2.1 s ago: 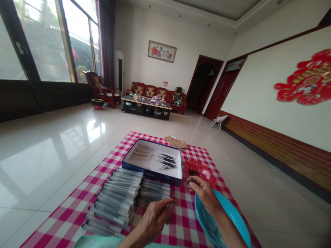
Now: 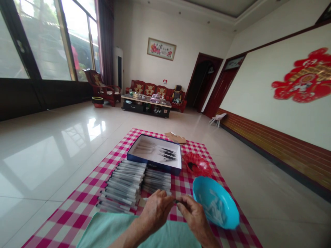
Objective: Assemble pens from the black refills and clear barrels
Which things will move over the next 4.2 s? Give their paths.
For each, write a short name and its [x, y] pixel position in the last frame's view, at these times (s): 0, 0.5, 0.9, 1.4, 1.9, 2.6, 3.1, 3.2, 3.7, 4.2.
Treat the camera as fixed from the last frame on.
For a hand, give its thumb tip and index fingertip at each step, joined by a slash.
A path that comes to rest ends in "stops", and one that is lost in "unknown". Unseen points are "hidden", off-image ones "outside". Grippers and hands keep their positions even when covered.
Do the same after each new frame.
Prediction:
clear pen barrel with refill: [161, 200] [159, 202] [158, 204] [157, 204] [169, 190] [162, 199] [169, 202] [172, 204] [173, 207] [174, 208]
clear pen cap: hidden hidden hidden hidden hidden hidden [196, 189] [192, 190] [181, 197] [180, 200]
left hand: [172, 201]/[174, 205] [171, 204]/[171, 208] [171, 206]/[171, 211] [171, 207]/[169, 213] [167, 193]/[169, 195] [167, 196]/[168, 195] [176, 199]/[173, 209] [179, 202]/[177, 212] [179, 206]/[180, 213] [177, 207]/[180, 214]
right hand: [178, 202]/[176, 202] [178, 202]/[175, 205] [178, 201]/[175, 211] [177, 203]/[176, 217] [181, 198]/[175, 211] [200, 194]/[197, 193] [197, 184]/[194, 182] [194, 186]/[191, 185] [183, 193]/[182, 190] [184, 196]/[181, 192]

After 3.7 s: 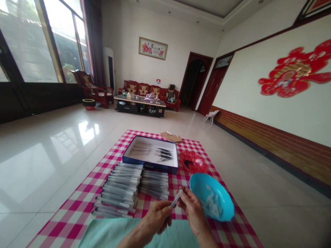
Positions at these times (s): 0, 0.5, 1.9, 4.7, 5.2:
clear pen barrel with refill: [171, 206] [172, 208] [164, 197] hidden hidden
left hand: [176, 205]/[178, 211] [175, 206]/[178, 212] [161, 198]/[166, 198] [143, 152]/[142, 150] [150, 153]/[152, 156]
right hand: [180, 192]/[179, 189] [181, 195]/[178, 191] [186, 199]/[184, 192] unknown

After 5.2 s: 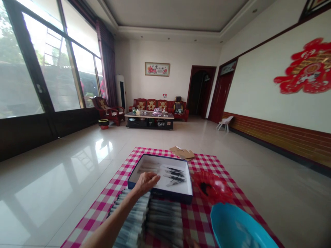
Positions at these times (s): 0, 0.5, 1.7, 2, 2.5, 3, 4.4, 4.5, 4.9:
clear pen barrel: [153, 176] [160, 198] [163, 207] [174, 231] [184, 241] [185, 244] outside outside outside
black pen refill: hidden hidden [182, 190] [196, 209] [206, 220] [193, 236] hidden hidden hidden
left hand: [157, 178]/[159, 181] [162, 201]/[162, 185] [166, 203]/[172, 201] [181, 225]/[185, 223] [192, 241]/[195, 240] [193, 242]/[193, 237] outside outside outside

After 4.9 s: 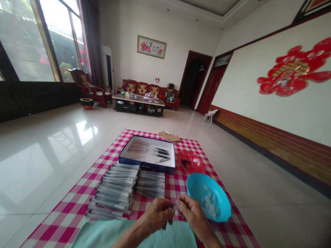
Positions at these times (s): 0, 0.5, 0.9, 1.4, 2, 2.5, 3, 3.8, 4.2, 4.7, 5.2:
clear pen barrel: [172, 209] [171, 210] [168, 208] [169, 204] [165, 199] [167, 196] [167, 202] [166, 209] [167, 210] [165, 208] [167, 210]
small black end plug: hidden hidden hidden hidden hidden [175, 188] [173, 198] [172, 205] [172, 207] [170, 207] hidden
left hand: [176, 210]/[176, 216] [171, 214]/[176, 219] [171, 210]/[176, 207] [171, 206]/[174, 205] [166, 196]/[169, 199] [170, 193]/[174, 193] [171, 201]/[174, 203] [169, 209]/[169, 219] [168, 210]/[166, 223] [166, 209]/[164, 219] [167, 210]/[166, 219]
right hand: [177, 200]/[178, 208] [175, 204]/[176, 212] [194, 193]/[191, 193] [193, 162]/[191, 162] [186, 160]/[186, 160] [176, 187]/[174, 186] [175, 197]/[173, 197] [174, 205]/[171, 203] [173, 206]/[173, 210] [174, 206]/[172, 208] unknown

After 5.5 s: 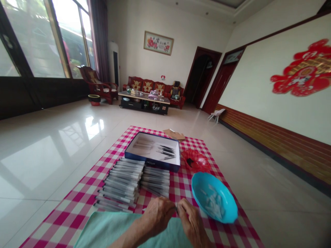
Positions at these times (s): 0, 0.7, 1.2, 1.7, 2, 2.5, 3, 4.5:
clear pen barrel: [174, 207] [164, 192] [168, 197] [170, 199] [172, 199] [173, 204] [173, 207] [168, 202]
clear pen cap: hidden hidden hidden [195, 186] [187, 196] [183, 202] [180, 202] [173, 201]
left hand: [174, 208]/[171, 216] [169, 188]/[170, 187] [173, 194]/[176, 195] [176, 197]/[178, 199] [174, 201]/[179, 202] [174, 208]/[180, 209] [176, 207]/[180, 213] [167, 206]/[173, 199]
right hand: [179, 204]/[180, 215] [175, 205]/[168, 223] [205, 191]/[202, 189] [197, 188]/[196, 186] [190, 196]/[186, 191] [186, 201]/[182, 199] [184, 200]/[180, 197] [177, 197]/[174, 196]

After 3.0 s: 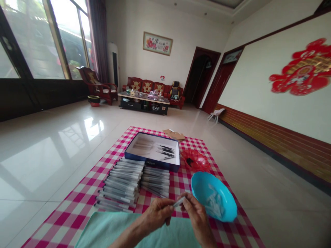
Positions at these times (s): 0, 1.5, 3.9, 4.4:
clear pen cap: [179, 202] [172, 200] hidden hidden
left hand: [176, 206]/[180, 212] [167, 206]/[172, 198] [158, 160]/[158, 164] [144, 152]/[143, 149]
right hand: [184, 199]/[180, 197] [176, 197]/[173, 195] [172, 171]/[171, 168] [183, 160]/[173, 158]

